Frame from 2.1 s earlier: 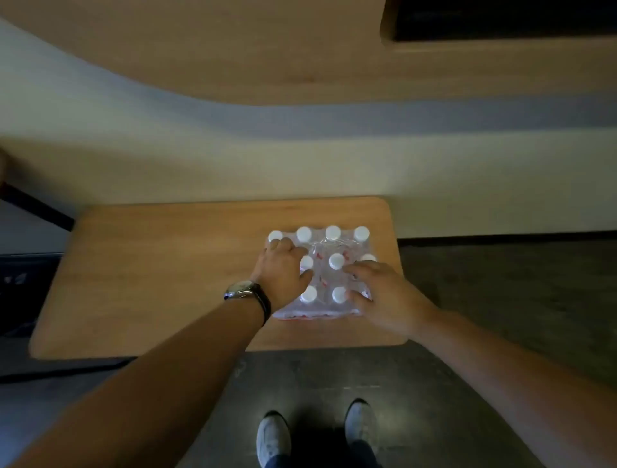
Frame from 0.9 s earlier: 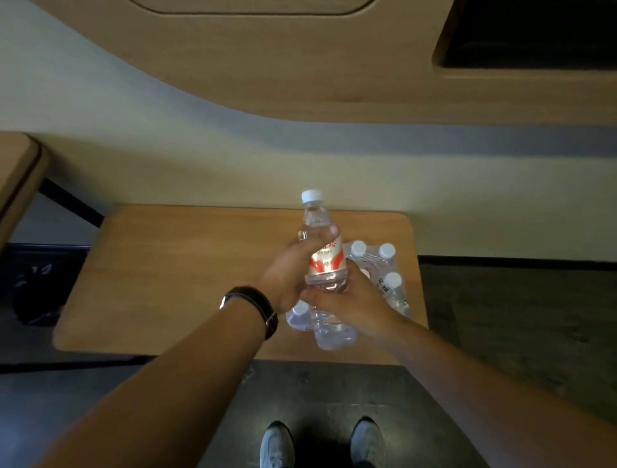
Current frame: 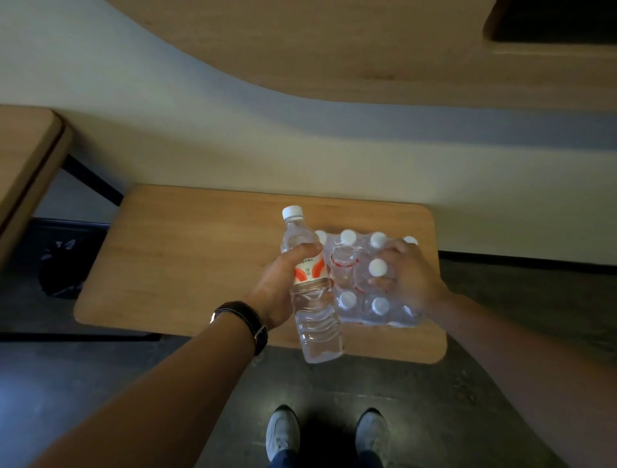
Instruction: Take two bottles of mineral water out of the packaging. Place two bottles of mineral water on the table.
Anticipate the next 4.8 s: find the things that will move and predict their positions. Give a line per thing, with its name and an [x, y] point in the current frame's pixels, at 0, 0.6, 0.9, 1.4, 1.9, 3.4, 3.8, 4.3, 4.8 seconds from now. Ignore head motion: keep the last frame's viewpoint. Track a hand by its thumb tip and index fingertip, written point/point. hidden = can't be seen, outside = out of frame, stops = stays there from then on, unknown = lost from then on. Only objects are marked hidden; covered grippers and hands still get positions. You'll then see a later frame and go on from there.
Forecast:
water bottle with red and white label: [310, 285] [283, 288] [157, 381] outside outside outside outside outside outside
water bottle with red and white label: [376, 276] [359, 283] [248, 338] outside outside outside outside outside outside
left hand: [323, 252]/[323, 255] [289, 241]/[293, 245] [147, 331]/[191, 319] outside unknown
right hand: [369, 280]/[373, 260] [335, 244]/[345, 220] [166, 283]/[188, 257] unknown

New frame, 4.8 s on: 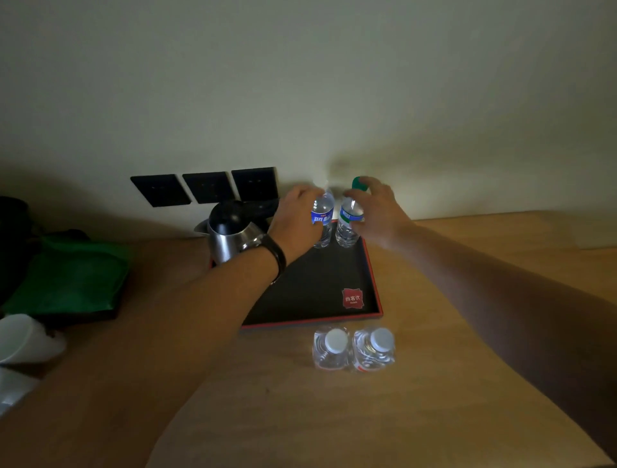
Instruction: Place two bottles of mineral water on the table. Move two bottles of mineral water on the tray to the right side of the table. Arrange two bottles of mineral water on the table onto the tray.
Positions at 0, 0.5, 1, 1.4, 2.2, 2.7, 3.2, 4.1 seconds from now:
water bottle with red and white label: [332, 348] [332, 348] [332, 348] [332, 348] [332, 348] [332, 348] [332, 350] [327, 209]
water bottle with red and white label: [373, 348] [373, 348] [373, 348] [373, 348] [373, 348] [373, 348] [369, 345] [377, 289]
water bottle with blue label and white cap: [321, 217] [321, 215] [413, 212] [553, 286] [570, 304] stops
water bottle with green cap: [350, 215] [351, 216] [449, 223] [597, 305] [615, 334] stops
left hand: [317, 223]/[319, 192] [328, 198]/[323, 185] [443, 192]/[438, 176] [593, 277]/[587, 260] [592, 291]/[577, 257] [395, 275]/[384, 259] [357, 374]/[349, 334] [340, 196]/[333, 188]
right hand: [354, 224]/[348, 192] [356, 200]/[362, 188] [460, 199]/[471, 187] [609, 284]/outside [600, 288]/[611, 264] [397, 287]/[392, 274] [360, 368]/[350, 325] [377, 279]/[382, 262]

